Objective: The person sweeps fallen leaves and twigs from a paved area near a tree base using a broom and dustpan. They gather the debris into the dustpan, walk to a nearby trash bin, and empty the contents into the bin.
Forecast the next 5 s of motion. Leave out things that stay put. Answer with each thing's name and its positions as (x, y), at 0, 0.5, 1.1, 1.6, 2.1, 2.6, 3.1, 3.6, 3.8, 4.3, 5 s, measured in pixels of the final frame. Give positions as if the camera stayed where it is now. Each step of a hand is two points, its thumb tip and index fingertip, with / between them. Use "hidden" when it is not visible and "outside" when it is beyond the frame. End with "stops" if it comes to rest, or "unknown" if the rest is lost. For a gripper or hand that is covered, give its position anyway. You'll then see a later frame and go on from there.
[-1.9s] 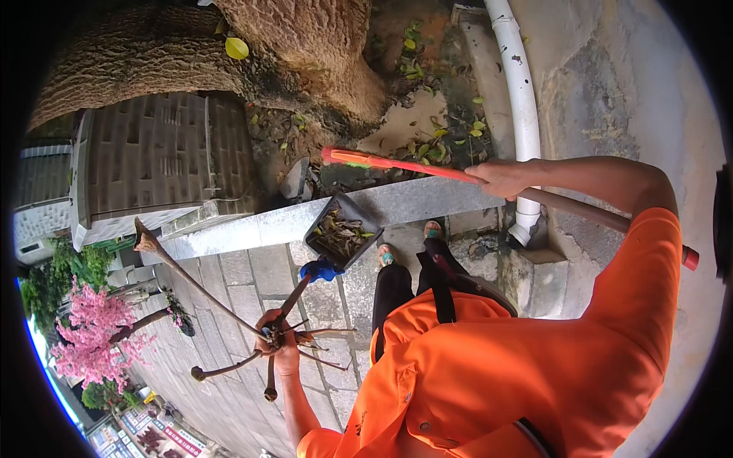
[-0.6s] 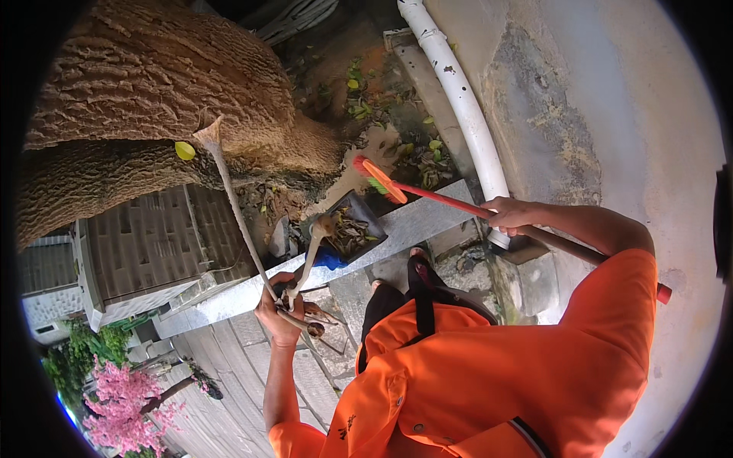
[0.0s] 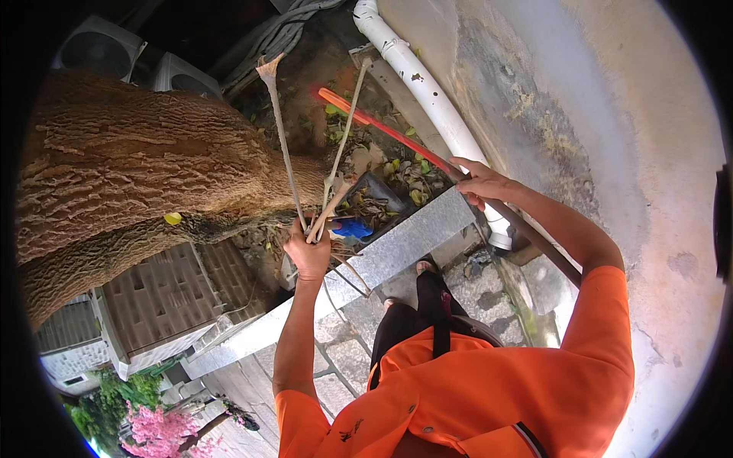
red broom with orange head: (429, 157) (455, 183) (463, 212) (463, 246) (455, 257) (371, 147) (367, 132) (328, 136) (306, 152) (372, 126) (401, 98)
black dustpan with blue-wrapped handle: (366, 211) (383, 206) (385, 206) (384, 212) (377, 211) (352, 209) (340, 184) (355, 177) (351, 174) (342, 183) (345, 188)
bunch of dry twigs: (313, 227) (347, 206) (360, 214) (375, 233) (375, 230) (375, 233) (377, 211) (373, 217) (371, 217) (377, 217) (379, 218)
left hand: (322, 224)/(312, 217) (354, 205)/(345, 194) (368, 212)/(358, 199) (377, 236)/(370, 214) (381, 238)/(378, 220) (378, 234)/(374, 215) (380, 212)/(373, 192) (375, 216)/(372, 197) (375, 215)/(370, 196) (380, 211)/(374, 197) (381, 221)/(375, 198)
right hand: (463, 189)/(454, 171) (490, 224)/(489, 217) (496, 277)/(495, 266) (486, 315)/(484, 300) (472, 322)/(471, 315) (408, 175)/(402, 164) (407, 157)/(402, 141) (360, 154)/(354, 145) (338, 165)/(328, 160) (419, 144)/(399, 131) (451, 116)/(433, 104)

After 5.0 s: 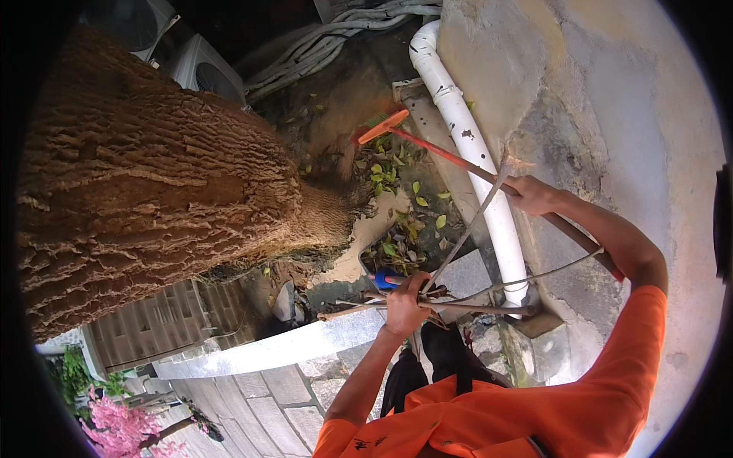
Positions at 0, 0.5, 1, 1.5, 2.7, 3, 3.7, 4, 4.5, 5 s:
red broom with orange head: (464, 165) (489, 182) (488, 194) (479, 196) (505, 219) (444, 184) (492, 212) (477, 189) (513, 251) (510, 316)
black dustpan with blue-wrapped handle: (392, 259) (384, 268) (379, 270) (382, 270) (382, 276) (393, 269) (386, 275) (393, 273) (395, 281) (413, 285)
bunch of dry twigs: (426, 298) (427, 303) (426, 303) (428, 304) (427, 306) (429, 305) (424, 306) (431, 306) (427, 303) (411, 303)
right hand: (513, 199)/(495, 179) (563, 217)/(532, 194) (559, 219)/(526, 196) (539, 223)/(510, 201) (581, 243)/(547, 223) (496, 213)/(473, 193) (545, 234)/(514, 214) (532, 228)/(508, 203) (567, 303)/(549, 273) (541, 379)/(538, 349)

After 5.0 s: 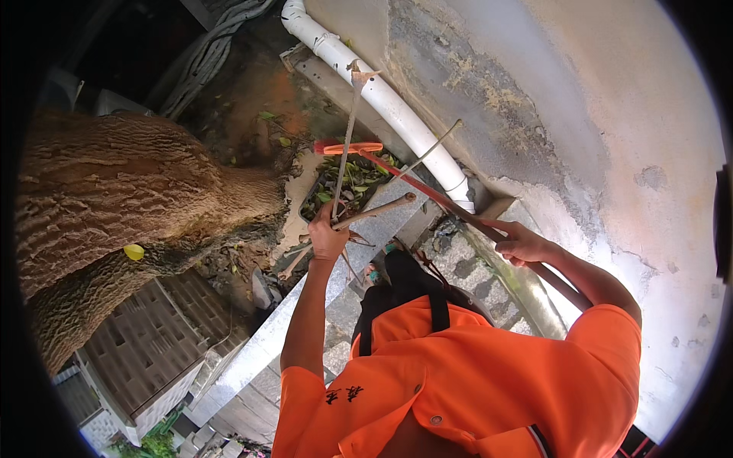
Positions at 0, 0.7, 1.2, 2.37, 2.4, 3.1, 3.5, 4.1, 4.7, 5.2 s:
red broom with orange head: (435, 196) (434, 248) (419, 219) (419, 269) (419, 270) (419, 265) (420, 263) (406, 212) (411, 276) (405, 319)
black dustpan with blue-wrapped handle: (332, 203) (349, 212) (348, 224) (347, 225) (347, 225) (342, 215) (334, 215) (329, 208) (329, 229) (313, 274)
bunch of dry twigs: (338, 220) (330, 223) (326, 227) (329, 222) (328, 223) (317, 225) (331, 233) (337, 229) (302, 245) (270, 327)
left hand: (343, 220)/(335, 202) (339, 223)/(335, 210) (333, 230)/(334, 218) (339, 227)/(338, 215) (339, 228)/(337, 215) (329, 229)/(327, 222) (341, 236)/(337, 224) (348, 229)/(343, 220) (319, 247)/(315, 237) (298, 325)/(289, 319)
right hand: (499, 249)/(483, 221) (467, 307)/(458, 277) (452, 263)/(439, 230) (448, 311)/(437, 281) (448, 313)/(437, 283) (460, 313)/(444, 282) (470, 317)/(453, 284) (450, 260)/(435, 230) (462, 330)/(445, 296) (495, 369)/(470, 336)

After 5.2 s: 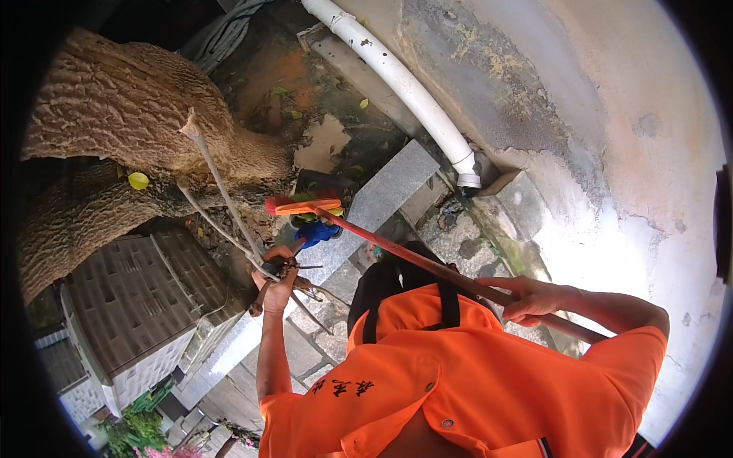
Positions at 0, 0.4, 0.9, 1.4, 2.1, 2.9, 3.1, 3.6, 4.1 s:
red broom with orange head: (410, 256) (417, 296) (416, 263) (386, 210) (398, 193) (401, 150) (398, 144) (414, 132) (432, 112)
black dustpan with blue-wrapped handle: (317, 212) (297, 278) (288, 294) (267, 293) (272, 289) (285, 265) (280, 259) (301, 220) (338, 159)
bunch of dry twigs: (266, 266) (262, 353) (262, 369) (245, 366) (238, 357) (238, 325) (236, 319) (241, 273) (278, 186)
left hand: (296, 267)/(287, 257) (285, 335)/(273, 330) (278, 347)/(265, 346) (258, 346)/(246, 345) (259, 348)/(248, 342) (266, 323)/(255, 316) (261, 316)/(255, 311) (269, 273)/(264, 266) (302, 192)/(300, 181)
right hand: (508, 316)/(480, 281) (518, 327)/(484, 295) (527, 313)/(499, 280) (425, 204)/(434, 204) (430, 178)/(435, 182) (435, 133)/(440, 138) (434, 140)/(429, 138) (456, 129)/(465, 133) (481, 138)/(466, 124)

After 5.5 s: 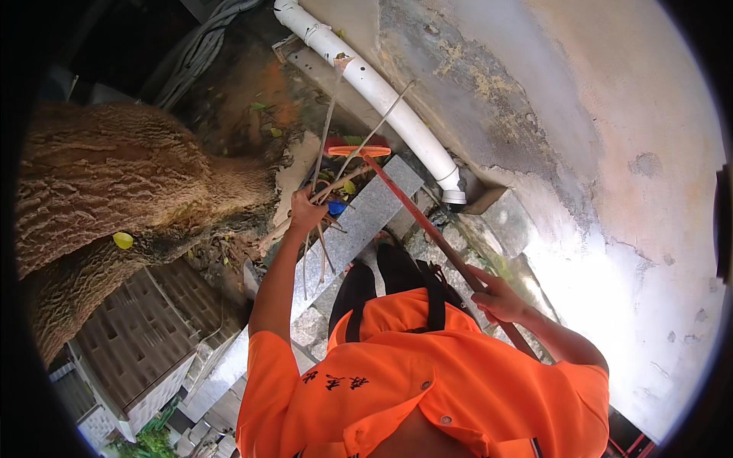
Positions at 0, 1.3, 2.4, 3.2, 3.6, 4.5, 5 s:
red broom with orange head: (426, 224) (397, 257) (410, 212) (401, 264) (399, 282) (285, 343) (247, 327)
black dustpan with blue-wrapped handle: (341, 187) (333, 196) (341, 193) (319, 215) (289, 278) (219, 351) (198, 318)
bunch of dry twigs: (316, 195) (308, 189) (311, 187) (301, 217) (276, 307) (209, 371) (191, 324)
left hand: (326, 202)/(326, 191) (321, 198)/(320, 187) (324, 195)/(321, 182) (313, 226)/(307, 219) (288, 304)/(284, 300) (220, 366)/(214, 364) (196, 322)/(192, 322)
right hand: (474, 298)/(466, 268) (446, 306)/(432, 280) (448, 259)/(433, 226) (468, 328)/(458, 298) (517, 339)/(499, 307) (365, 357)/(344, 334) (285, 350)/(276, 330)

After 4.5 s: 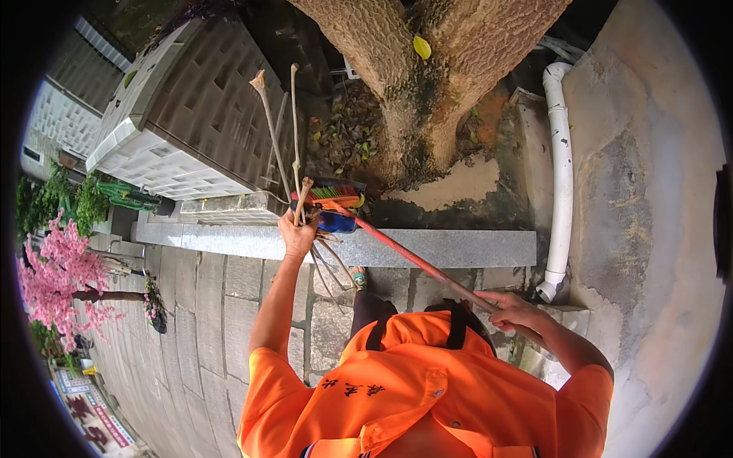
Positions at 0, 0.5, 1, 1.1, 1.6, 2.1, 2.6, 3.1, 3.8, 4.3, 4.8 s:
red broom with orange head: (418, 261) (365, 221) (365, 222) (367, 221) (366, 207) (376, 192) (383, 152) (380, 154) (372, 144) (372, 152) (368, 155)
black dustpan with blue-wrapped handle: (336, 206) (316, 170) (325, 164) (326, 163) (322, 163) (314, 160) (320, 157) (318, 153) (323, 154) stops
bunch of dry twigs: (295, 210) (301, 167) (312, 152) (310, 147) (292, 149) (291, 148) (304, 147) (296, 147) (303, 150) stops
left hand: (315, 218)/(310, 210) (308, 171)/(304, 167) (318, 159)/(315, 153) (317, 153)/(313, 147) (302, 152)/(299, 147) (302, 151)/(299, 146) (313, 148)/(308, 144) (307, 147)/(302, 144) (313, 153)/(309, 149) (315, 151)/(310, 146) (312, 148)/(308, 143)
right hand: (493, 322)/(478, 295) (395, 269)/(394, 249) (384, 261)/(384, 244) (384, 262)/(385, 243) (393, 261)/(394, 242) (385, 250)/(393, 229) (398, 192)/(402, 174) (404, 183)/(400, 167) (395, 168)/(390, 153) (394, 178)/(392, 163) (384, 187)/(384, 170)

